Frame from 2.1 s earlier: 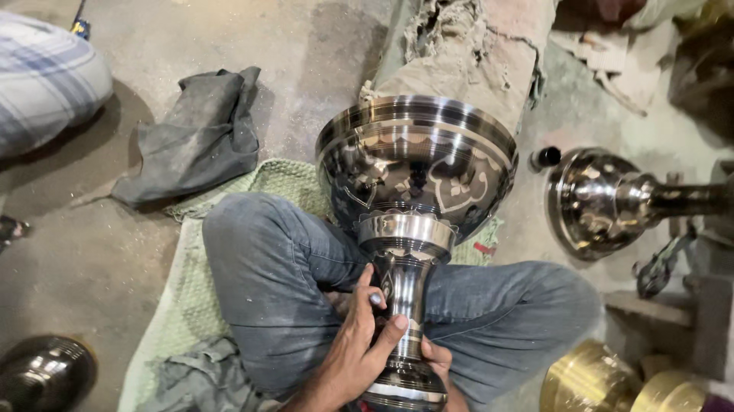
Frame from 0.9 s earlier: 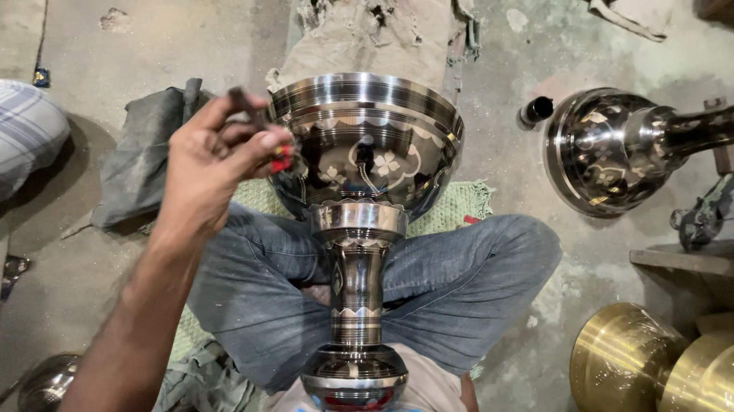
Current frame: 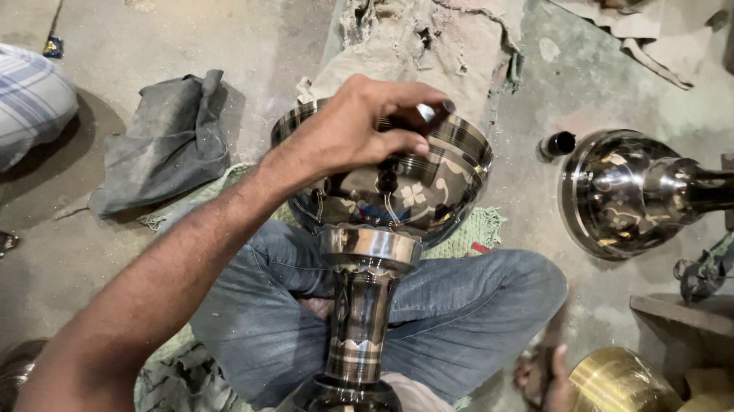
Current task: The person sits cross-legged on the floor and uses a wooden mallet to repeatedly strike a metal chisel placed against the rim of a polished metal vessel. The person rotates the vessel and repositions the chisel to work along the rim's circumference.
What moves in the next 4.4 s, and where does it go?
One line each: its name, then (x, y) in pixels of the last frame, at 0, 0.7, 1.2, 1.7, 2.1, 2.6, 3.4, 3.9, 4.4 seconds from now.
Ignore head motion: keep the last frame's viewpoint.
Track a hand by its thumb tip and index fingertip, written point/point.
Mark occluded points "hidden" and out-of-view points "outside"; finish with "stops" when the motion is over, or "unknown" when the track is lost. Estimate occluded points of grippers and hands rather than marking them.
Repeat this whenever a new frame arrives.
metal chisel: (427, 113) (453, 148) (450, 147) (449, 143) (446, 143) (448, 149) (435, 150) stops
wooden stick mallet: (548, 349) (587, 175) (555, 177) (591, 137) (561, 150) (572, 145) (522, 162) (560, 158) (560, 152)
left hand: (422, 145)/(446, 97) (431, 164)/(475, 123) (429, 166)/(464, 130) (428, 165)/(457, 125) (427, 163)/(451, 122) (425, 173)/(453, 138) (422, 166)/(448, 127) (415, 166)/(441, 135) (408, 165)/(439, 134)
right hand: (564, 331)/(524, 323) (546, 255)/(590, 194) (547, 246)/(562, 186) (548, 229)/(565, 190) (549, 229)/(570, 165) (538, 222)/(564, 165) (557, 230)/(567, 182) (537, 227)/(565, 171) (537, 220)/(560, 164)

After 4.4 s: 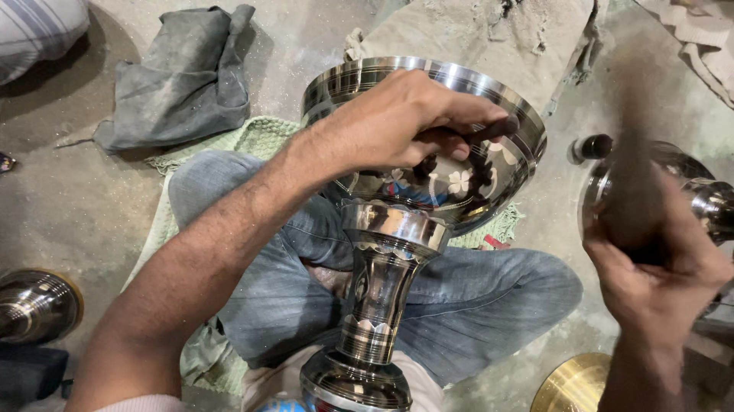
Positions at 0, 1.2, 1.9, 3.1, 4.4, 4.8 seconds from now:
metal chisel: (490, 133) (475, 133) (458, 132) (405, 158) (397, 174) hidden
wooden stick mallet: (637, 154) (600, 161) (626, 109) (507, 135) (498, 145) (476, 197)
left hand: (457, 143)/(501, 114) (451, 143)/(491, 116) (443, 154)/(460, 120) (422, 173)/(416, 155) (419, 182)/(407, 170) (407, 193)/(411, 180)
right hand: (589, 225)/(634, 169) (585, 223)/(594, 156) (602, 214)/(610, 145) (618, 188)/(579, 127) (603, 214)/(613, 130) (582, 213)/(539, 163)

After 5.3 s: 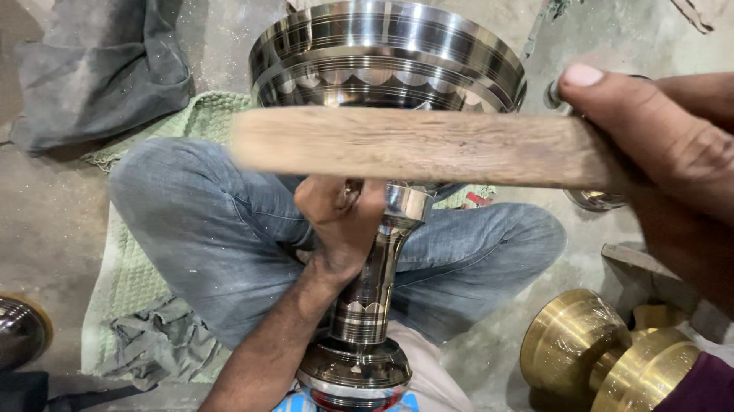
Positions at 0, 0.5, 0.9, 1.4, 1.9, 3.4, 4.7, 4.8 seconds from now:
metal chisel: hidden hidden (431, 57) (490, 77) (490, 77) (473, 78) (427, 86) (417, 81)
wooden stick mallet: (453, 149) (444, 176) (690, 87) (614, 110) (603, 99) (620, 75) (563, 68) (635, 9)
left hand: (376, 160)/(369, 161) (375, 136)/(368, 128) (439, 80)/(458, 30) (458, 100)/(507, 48) (460, 100)/(512, 47) (446, 101)/(492, 54) (428, 111)/(430, 63) (423, 112)/(422, 64)
right hand: (580, 157)/(568, 97) (577, 187)/(546, 135) (596, 207)/(644, 154) (562, 202)/(620, 143) (583, 184)/(635, 117) (585, 166)/(619, 96) (645, 142)/(630, 62) (647, 138)/(637, 53)

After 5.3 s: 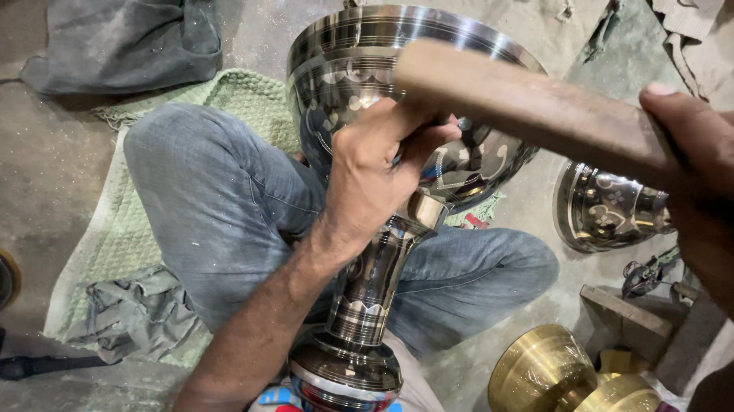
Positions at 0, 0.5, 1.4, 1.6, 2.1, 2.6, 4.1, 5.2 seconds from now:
metal chisel: (442, 119) (433, 116) (424, 115) (435, 118) hidden hidden (412, 159) (443, 74)
wooden stick mallet: (550, 114) (548, 79) (639, 96) (631, 98) (512, 127) (481, 133) (391, 197) (604, 37)
left hand: (452, 136)/(442, 117) (444, 138)/(437, 131) (437, 135)/(434, 103) (439, 135)/(446, 106) (439, 143)/(440, 139) (422, 154)/(417, 148) (412, 180)/(417, 166) (455, 100)/(450, 53)
right hand: (651, 172)/(675, 84) (647, 169)/(656, 106) (640, 208)/(648, 188) (642, 204)/(645, 181) (617, 203)/(605, 161) (610, 169)/(579, 122) (571, 216)/(523, 166) (660, 118)/(688, 75)

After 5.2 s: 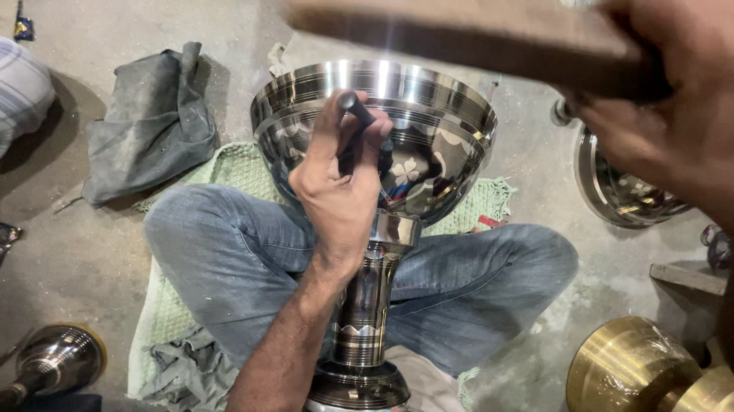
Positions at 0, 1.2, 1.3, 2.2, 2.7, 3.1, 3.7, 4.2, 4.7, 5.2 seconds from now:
metal chisel: (359, 111) (366, 104) (370, 106) (400, 103) (439, 121) (447, 140) (444, 164) (435, 189) (434, 186) (427, 54)
wooden stick mallet: (487, 37) (442, 32) (459, 65) (498, 96) (593, 96) (564, 158) (500, 187) (541, 251) (504, 224) (555, 231)
left hand: (380, 127)/(356, 94) (382, 118)/(371, 94) (382, 121)/(369, 95) (398, 124)/(415, 79) (415, 137)/(448, 105) (413, 139)/(457, 128) (419, 154)/(444, 154) (414, 184)/(416, 180) (413, 186)/(421, 188) (416, 82)/(441, 20)
right hand: (570, 89)/(576, 44) (563, 89)/(565, 49) (567, 94)/(569, 52) (560, 147)/(567, 130) (524, 171)/(543, 163) (507, 204)/(527, 201) (487, 218)/(496, 218) (494, 217)/(505, 213) (490, 220)/(501, 220) (501, 239)/(514, 231)

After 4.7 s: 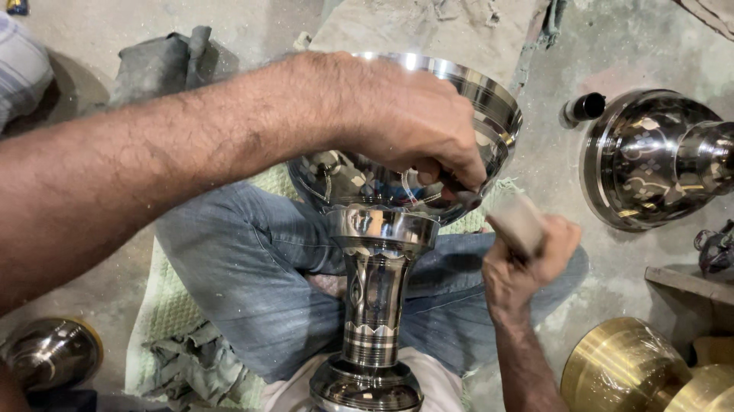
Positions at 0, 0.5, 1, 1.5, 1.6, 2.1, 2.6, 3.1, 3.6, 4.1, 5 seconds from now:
metal chisel: (458, 188) (465, 53) (414, 97) (419, 113) (413, 94) (414, 95) (412, 93) (415, 91) (416, 96) (364, 103) (466, 132)
wooden stick mallet: (518, 227) (566, 235) (660, 88) (549, 94) (549, 77) (635, 37) (482, 29) (459, 27) (461, 54) (492, 79) (566, 167)
left hand: (437, 187)/(444, 189) (450, 81)/(483, 18) (414, 125)/(412, 69) (415, 130)/(415, 103) (421, 119)/(417, 84) (411, 121)/(406, 68) (408, 115)/(411, 76) (403, 119)/(411, 80) (405, 111)/(414, 72) (396, 102)/(398, 76) (465, 152)/(474, 101)
right hand: (504, 222)/(515, 222) (511, 240)/(524, 233) (627, 197)/(626, 179) (668, 144)/(623, 59) (634, 141)/(591, 54) (588, 97)/(583, 30) (595, 69)/outside (573, 68)/outside (590, 69)/(544, 8) (617, 108)/(581, 51) (538, 246)/(554, 221)

